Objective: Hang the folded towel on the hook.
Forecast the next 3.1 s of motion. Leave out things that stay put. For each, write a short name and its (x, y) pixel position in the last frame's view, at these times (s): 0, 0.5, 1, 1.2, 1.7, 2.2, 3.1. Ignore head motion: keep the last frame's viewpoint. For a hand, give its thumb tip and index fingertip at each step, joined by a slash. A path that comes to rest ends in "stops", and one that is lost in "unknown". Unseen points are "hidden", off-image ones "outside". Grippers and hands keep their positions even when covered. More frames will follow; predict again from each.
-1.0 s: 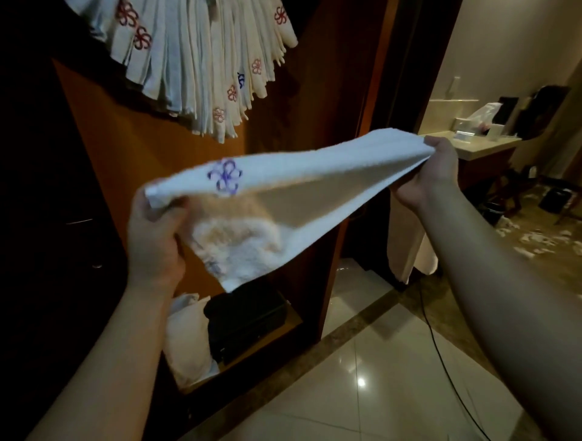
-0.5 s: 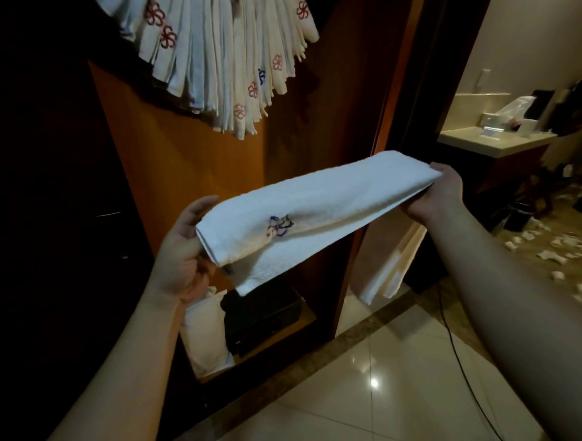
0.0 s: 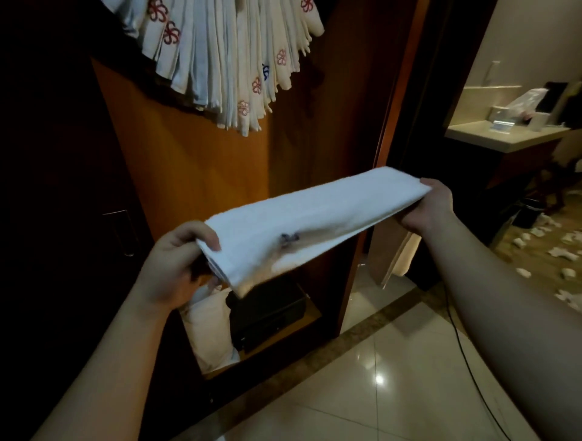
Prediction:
white towel with purple flower: (364, 195) (364, 209) (363, 175) (363, 157) (371, 62) (324, 20) outside
left hand: (215, 243)/(215, 248) (247, 268)/(237, 253) (295, 308)/(295, 297) (306, 277)/(287, 269) (342, 112)/(350, 126) (275, 10)/(281, 13) outside
right hand: (413, 184)/(393, 176) (414, 198)/(392, 190) (406, 158)/(379, 154) (408, 134)/(386, 131) (387, 32)/(356, 55) outside/(343, 24) outside

